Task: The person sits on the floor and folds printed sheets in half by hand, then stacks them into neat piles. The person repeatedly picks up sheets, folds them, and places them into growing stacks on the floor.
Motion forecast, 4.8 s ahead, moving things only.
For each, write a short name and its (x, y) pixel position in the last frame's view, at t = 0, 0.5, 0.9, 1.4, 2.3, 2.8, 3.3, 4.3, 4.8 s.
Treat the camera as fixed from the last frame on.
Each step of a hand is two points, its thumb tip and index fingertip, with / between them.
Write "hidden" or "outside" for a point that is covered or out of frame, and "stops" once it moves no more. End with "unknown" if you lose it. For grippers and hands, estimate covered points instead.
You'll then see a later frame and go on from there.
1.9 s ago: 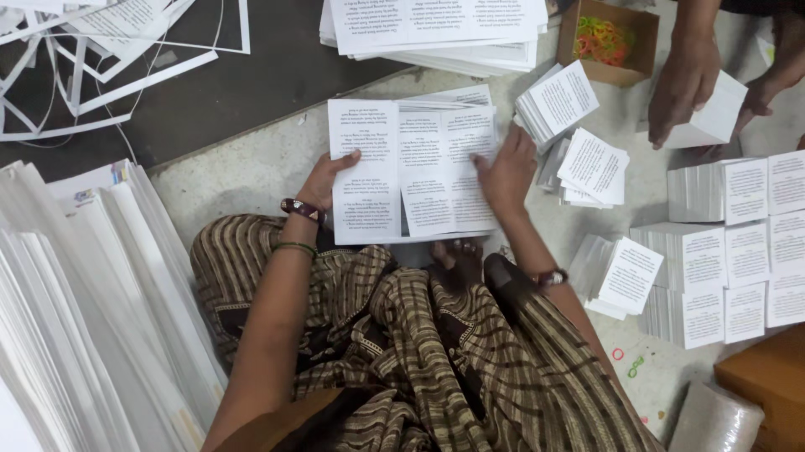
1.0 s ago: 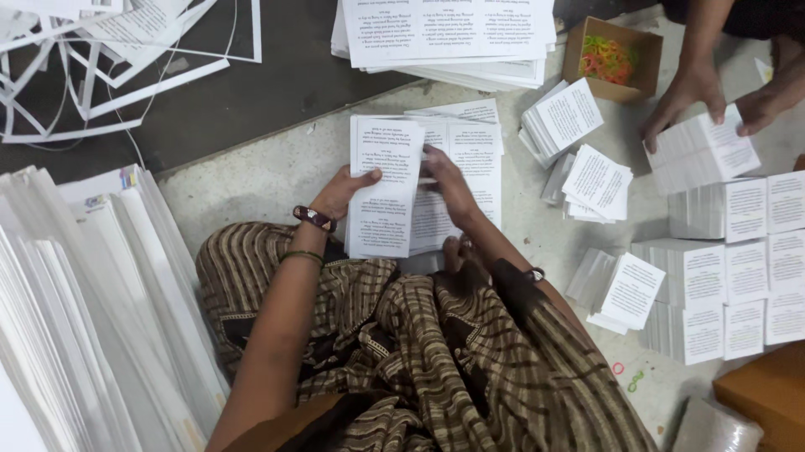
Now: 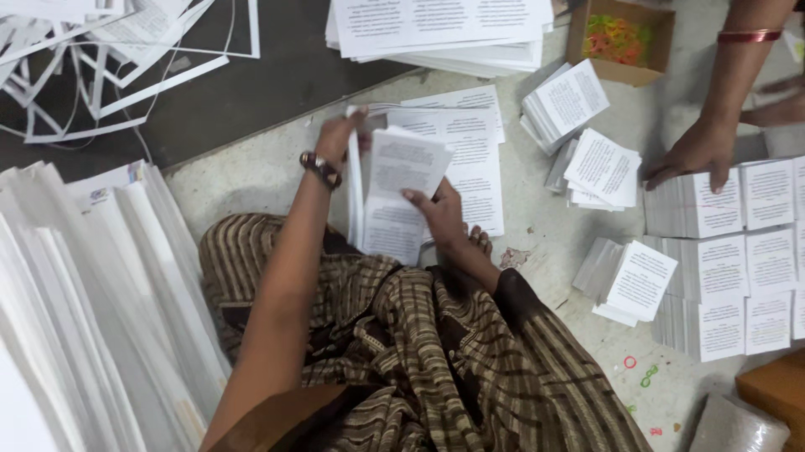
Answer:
printed paper strip bundle: (402, 195) (377, 196) (466, 148) (450, 185) (448, 153) (448, 193) (459, 177) (580, 91) (580, 91)
printed paper strip bundle: (430, 127) (430, 127) (430, 127) (430, 127) (430, 127) (430, 127) (430, 127) (423, 181) (428, 185)
white paper border trim: (355, 182) (327, 185) (385, 192) stops
left hand: (369, 109)/(369, 126) (333, 188)/(340, 197) (334, 185)/(317, 180) (422, 216)/(424, 202) (356, 178)/(362, 170) (415, 207)/(410, 175) (428, 190)/(402, 148) (419, 172)/(390, 163) (431, 170)/(419, 157)
right hand: (407, 194)/(411, 185) (369, 222)/(371, 208) (456, 188)/(458, 166) (463, 174)/(464, 156) (474, 147)/(474, 126) (447, 207)/(456, 172) (470, 184)/(480, 163) (476, 147)/(508, 129) (445, 180)/(449, 143)

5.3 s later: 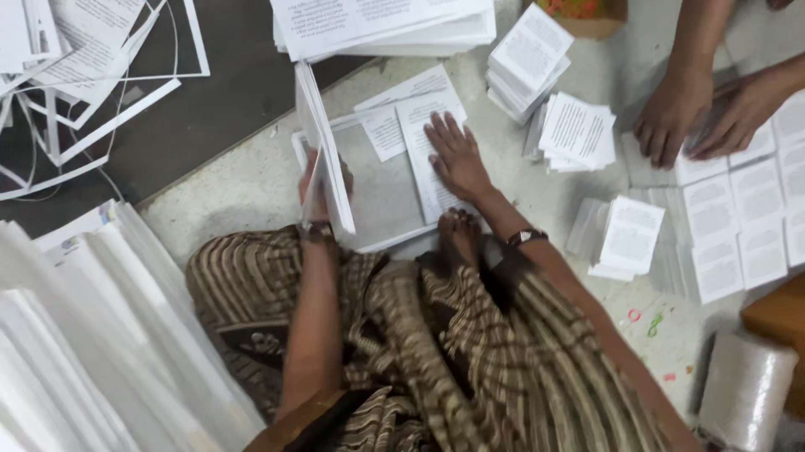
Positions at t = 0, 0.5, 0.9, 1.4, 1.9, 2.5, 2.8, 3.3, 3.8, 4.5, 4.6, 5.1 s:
printed paper strip bundle: (323, 144) (396, 196) (406, 186) (410, 185) (402, 167) (386, 165) (384, 151) (379, 164) (403, 218) (395, 183) (391, 193) (401, 182)
left hand: (309, 150)/(335, 154) (385, 194)/(388, 175) (405, 226)/(405, 200) (403, 211)/(394, 186) (354, 176)/(368, 158) (352, 178)/(302, 141) (355, 175)/(338, 168) (383, 192)/(368, 177) (364, 204)/(377, 188) (350, 172)/(365, 159) (358, 179)/(372, 166) (388, 195)/(370, 152)
right hand: (429, 154)/(423, 121) (404, 162)/(399, 155) (404, 174)/(401, 154) (405, 170)/(410, 155) (444, 172)/(444, 154) (431, 179)/(440, 148) (419, 171)/(434, 154) (384, 192)/(398, 164) (441, 216)/(426, 186) (407, 181)/(420, 148) (395, 182)/(413, 146) (417, 196)/(435, 148)

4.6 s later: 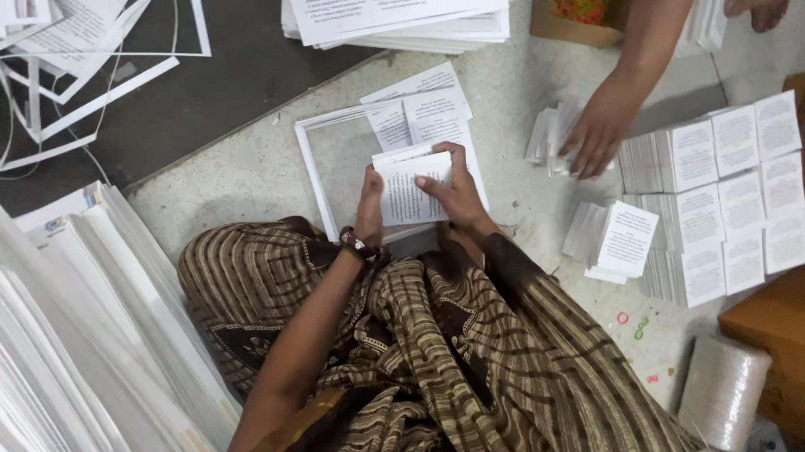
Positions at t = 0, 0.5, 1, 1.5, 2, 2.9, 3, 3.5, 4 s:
printed paper strip bundle: (413, 186) (420, 177) (473, 168) (586, 152) (600, 131) (657, 143) stops
printed paper strip bundle: (440, 132) (440, 132) (440, 132) (440, 132) (440, 132) (471, 150) (473, 152) (472, 160) (481, 186)
white paper border trim: (375, 175) (375, 175) (375, 175) (375, 175) (375, 175) (375, 175) (375, 175) (371, 181) (389, 155)
left hand: (379, 170)/(391, 158) (405, 188)/(392, 143) (415, 182)/(395, 138) (404, 174)/(400, 156) (399, 173)/(397, 160) (444, 161)/(429, 157) (446, 161)/(432, 150) (462, 166)/(459, 154) (476, 187)/(464, 174)
right hand: (418, 174)/(436, 140) (436, 190)/(456, 143) (452, 177)/(460, 149) (584, 158)/(593, 146) (599, 130)/(628, 110) (487, 124)/(481, 134) (486, 125)/(477, 135) (491, 129)/(480, 124) (457, 103)/(470, 111)

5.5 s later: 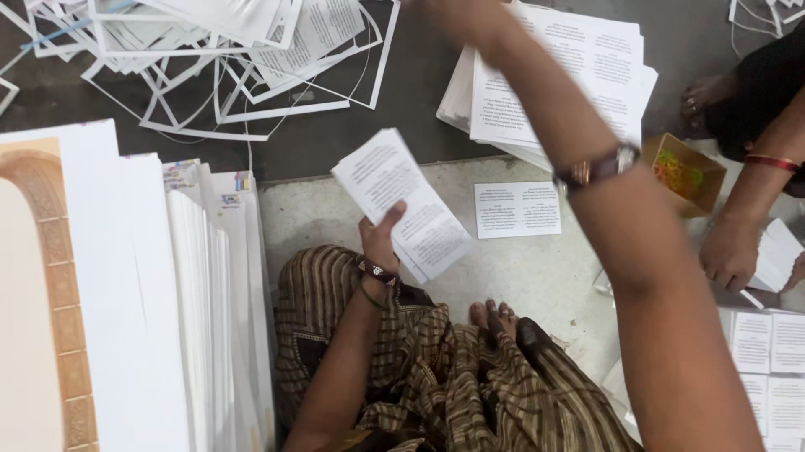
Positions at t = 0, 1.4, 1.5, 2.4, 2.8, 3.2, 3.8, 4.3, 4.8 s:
printed paper strip bundle: (401, 205) (494, 246) (498, 240) (499, 239) (505, 252) (511, 258) (494, 354) (521, 263) (477, 285)
left hand: (401, 207)/(400, 195) (474, 243)/(484, 234) (460, 236)/(469, 225) (462, 233)/(458, 214) (477, 241)/(480, 229) (514, 274)/(486, 243) (464, 343)/(492, 332) (428, 239)/(427, 225) (477, 282)/(465, 260)
right hand: (397, 10)/outside (525, 265)/(524, 251) (525, 262)/(528, 250) (519, 253)/(516, 240) (531, 262)/(528, 246) (521, 275)/(525, 251) (538, 339)/(516, 314) (610, 291)/(610, 269) (494, 287)/(506, 260)

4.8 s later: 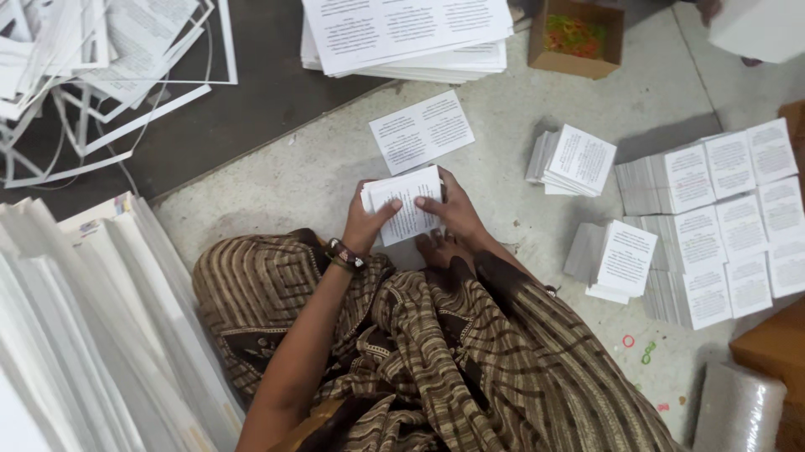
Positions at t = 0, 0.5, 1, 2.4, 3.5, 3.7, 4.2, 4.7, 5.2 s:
printed paper strip bundle: (404, 205) (411, 199) (549, 178) (591, 151) stops
thin printed paper strip bundle: (421, 131) (421, 131) (421, 131) (429, 124) (420, 183) (435, 162) (444, 157) (413, 205) (445, 166)
left hand: (400, 201)/(386, 185) (397, 211)/(380, 167) (403, 207)/(396, 179) (394, 142)/(370, 134) (391, 181)/(381, 176) (372, 170)/(375, 166) (418, 200)/(417, 185) (395, 193)/(406, 191) (389, 179)/(398, 176)
right hand: (418, 200)/(427, 171) (418, 205)/(435, 165) (568, 171)/(571, 153) (436, 129)/(457, 108) (439, 180)/(439, 166) (475, 159)/(475, 148) (452, 161)/(460, 140) (423, 208)/(427, 205) (483, 156)/(481, 145)

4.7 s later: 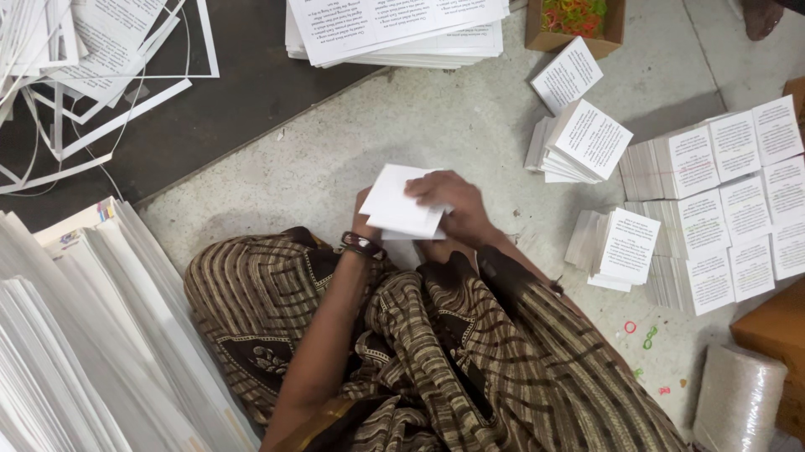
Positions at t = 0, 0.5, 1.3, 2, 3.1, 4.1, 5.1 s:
thin printed paper strip bundle: (407, 203) (440, 162) (416, 182) (589, 129) (599, 125) stops
batch of large printed sheets: (398, 23) (398, 23) (398, 23) (398, 23) outside (361, 23) (270, 37)
left hand: (390, 188)/(400, 185) (382, 174)/(391, 170) (408, 195)/(403, 174) (393, 185)/(391, 170) (327, 50)/(295, 31) (283, 124)/(284, 103) (255, 128)/(244, 104)
right hand: (419, 205)/(423, 202) (479, 148)/(477, 136) (431, 182)/(434, 169) (597, 124)/(609, 98) outside (467, 99)/(460, 107) (411, 129)/(413, 110)

